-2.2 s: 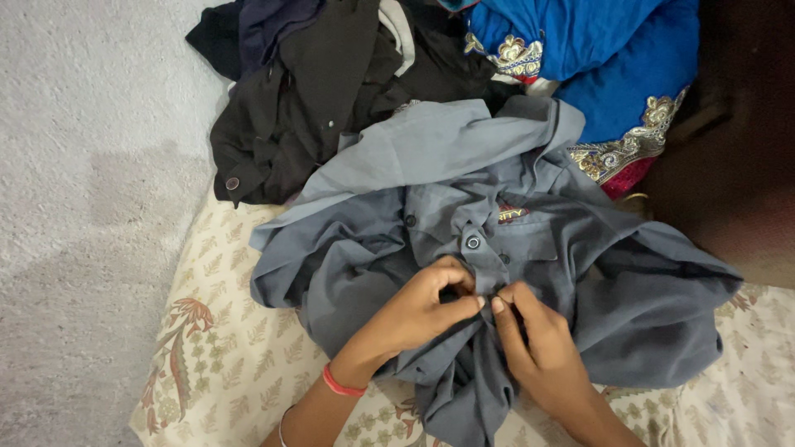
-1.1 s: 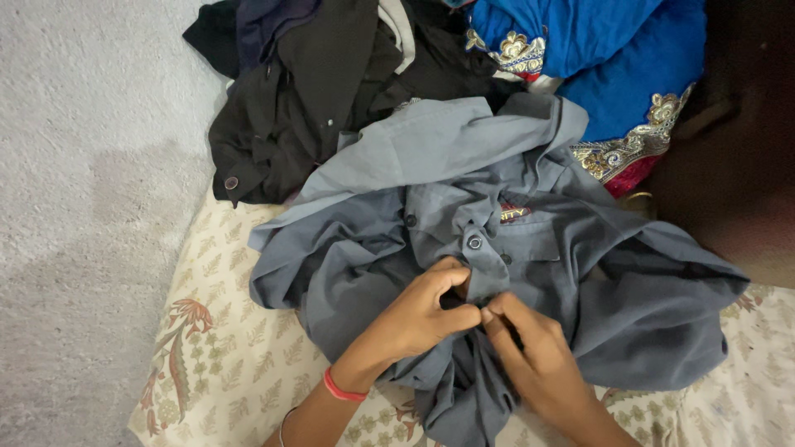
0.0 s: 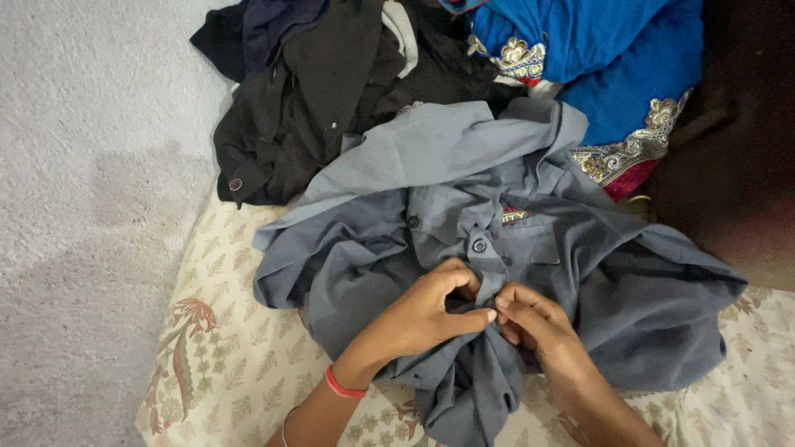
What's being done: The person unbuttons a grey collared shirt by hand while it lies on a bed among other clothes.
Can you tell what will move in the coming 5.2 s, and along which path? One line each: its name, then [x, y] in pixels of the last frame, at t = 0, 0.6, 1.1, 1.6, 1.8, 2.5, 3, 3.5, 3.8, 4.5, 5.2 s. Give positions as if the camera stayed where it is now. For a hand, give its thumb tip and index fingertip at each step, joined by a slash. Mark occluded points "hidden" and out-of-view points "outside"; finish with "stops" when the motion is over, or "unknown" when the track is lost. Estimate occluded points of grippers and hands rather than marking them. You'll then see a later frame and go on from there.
grey collared shirt: [482, 252] [481, 252] [478, 251] [479, 256] [480, 254] [509, 179] [477, 78] [468, 112] [477, 173] [477, 232] [473, 226]
left hand: [490, 320]/[471, 305] [486, 310]/[479, 300] [423, 234]/[416, 228] [412, 231]/[324, 160] [411, 235]/[337, 165] [298, 104]/[285, 69] [483, 251]/[453, 196] [375, 206]/[398, 201] [359, 235]/[402, 261] [441, 242]/[449, 233] [454, 129]/[445, 112]
right hand: [503, 298]/[505, 323] [506, 297]/[508, 320] [556, 263]/[554, 267] [528, 271]/[629, 196] [528, 267]/[593, 208] [751, 106]/outside [537, 210]/[555, 175] [520, 234]/[534, 205] [588, 247]/[589, 217] [552, 307]/[562, 288] [500, 351]/[520, 344]

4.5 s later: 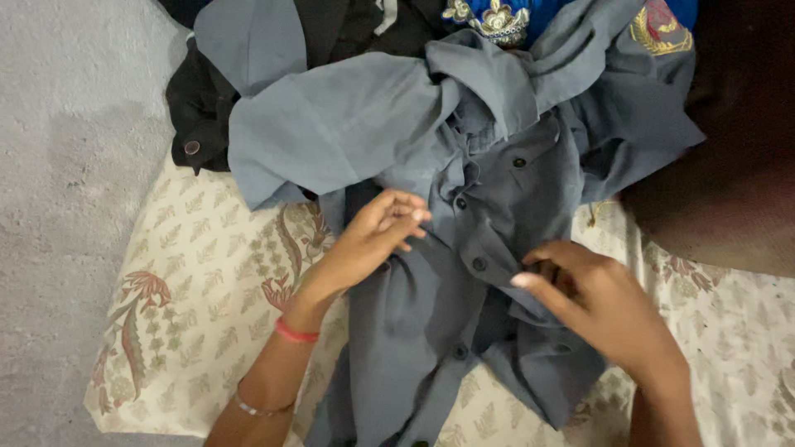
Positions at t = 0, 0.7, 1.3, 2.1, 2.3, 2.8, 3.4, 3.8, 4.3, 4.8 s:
grey collared shirt: [453, 205] [449, 199] [451, 210] [439, 211] stops
left hand: [416, 216]/[424, 209] [433, 100]/[424, 82] [457, 226]/[449, 223] [453, 316]/[439, 297] [458, 317]/[443, 298] [465, 319]/[443, 300] [468, 320]/[462, 291] [471, 316]/[456, 295] [470, 312]/[461, 290] [473, 316]/[475, 291]
right hand: [524, 281]/[534, 264] [472, 326]/[491, 319] [467, 307]/[474, 295] [468, 308]/[468, 307] [467, 304]/[466, 305] [479, 307]/[469, 308] [482, 314]/[477, 314] [484, 312]/[476, 308] [481, 313]/[480, 318] [485, 313]/[477, 318]

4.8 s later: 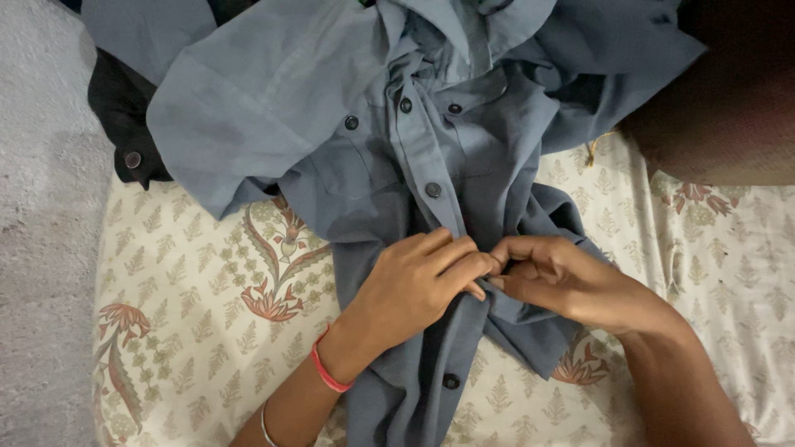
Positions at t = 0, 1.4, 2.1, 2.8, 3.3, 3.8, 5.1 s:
grey collared shirt: [431, 179] [438, 177] [436, 178] [424, 178] [417, 162] [426, 159] [426, 159]
left hand: [487, 294]/[485, 266] [494, 288]/[501, 279] [490, 271]/[492, 254] [453, 238]/[433, 255] [311, 142]/[329, 153] [366, 171]/[354, 150] [382, 191]/[351, 117]
right hand: [501, 285]/[492, 291] [505, 263]/[485, 285] [512, 245]/[488, 262] [465, 282]/[462, 304] [502, 240]/[517, 233] [456, 283]/[450, 257] [437, 293]/[444, 304]

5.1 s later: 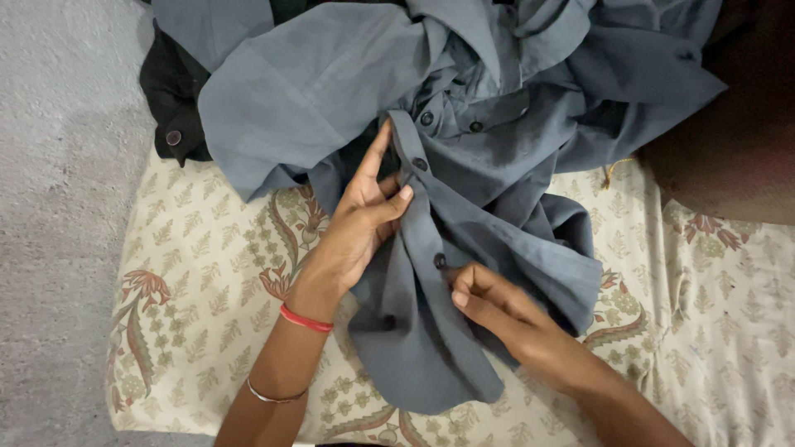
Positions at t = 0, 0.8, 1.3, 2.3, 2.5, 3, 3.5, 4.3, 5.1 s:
left hand: [413, 193]/[391, 123] [411, 189]/[394, 195] [453, 270]/[424, 263] [466, 276]/[454, 270] [464, 276]/[455, 270] [464, 275]/[445, 269] [467, 275]/[433, 266] [474, 264]/[471, 260] [475, 254]/[483, 252]
right hand: [454, 296]/[459, 308] [501, 253]/[513, 233] [483, 270]/[496, 249] [486, 281]/[483, 276] [489, 277]/[485, 267] [491, 269]/[482, 264] [488, 278]/[484, 268] [482, 278]/[488, 268] [494, 267]/[493, 252]

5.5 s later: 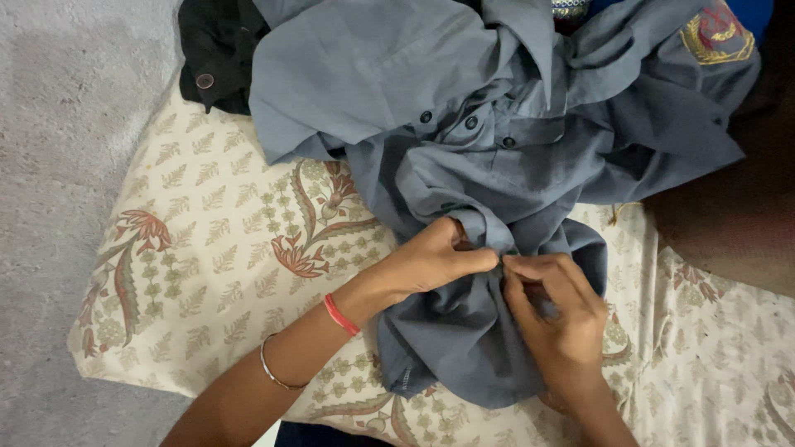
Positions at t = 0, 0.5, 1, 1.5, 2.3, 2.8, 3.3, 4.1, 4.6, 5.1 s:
left hand: [492, 261]/[499, 260] [490, 266]/[497, 263] [489, 259]/[493, 260] [482, 264]/[488, 263] [497, 274]/[483, 254] [498, 264]/[479, 258] [494, 277]/[478, 263] [504, 284]/[488, 264] [495, 285]/[493, 286] [455, 194]/[452, 194]
right hand: [508, 276]/[509, 257] [509, 276]/[509, 256] [499, 277]/[512, 263] [500, 277]/[506, 266] [504, 266]/[510, 255] [513, 261]/[519, 255] [513, 266]/[513, 259] [516, 259]/[511, 261] [516, 271]/[508, 263] [497, 281]/[487, 282]

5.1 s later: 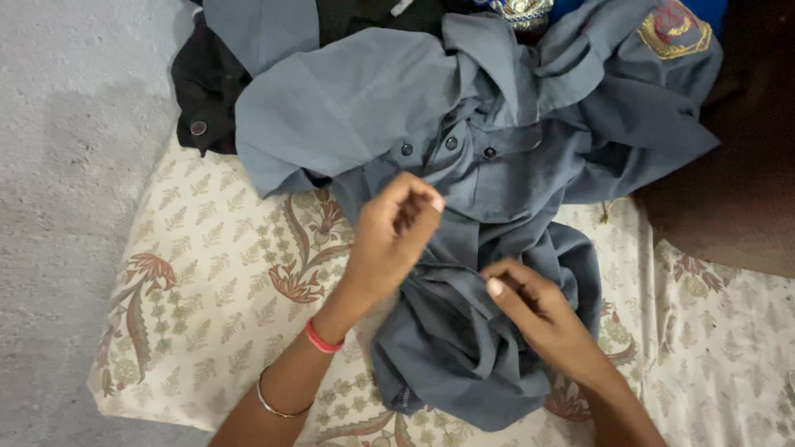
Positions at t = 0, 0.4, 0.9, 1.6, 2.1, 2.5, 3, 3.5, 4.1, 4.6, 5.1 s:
grey collared shirt: [475, 186] [470, 188] [466, 194] [461, 208] [454, 219] [470, 220] [418, 211] [392, 220] [399, 249] [391, 252] [361, 246]
left hand: [439, 208]/[436, 208] [467, 236]/[456, 235] [467, 239]/[456, 237] [465, 237]/[454, 241] [454, 218]/[446, 205] [448, 238]/[441, 220] [251, 186]/[258, 148] [281, 156]/[166, 166] [369, 171]/[287, 101] [327, 185]/[274, 140] [226, 158]/[213, 145]
right hand: [491, 287]/[482, 288] [501, 270]/[503, 262] [501, 224]/[512, 206] [518, 173]/[555, 142] [499, 220]/[533, 204] [432, 303]/[440, 271] [512, 262]/[557, 177] [424, 404]/[434, 343] [491, 244]/[523, 192] [502, 326]/[482, 320] [454, 303]/[429, 241]

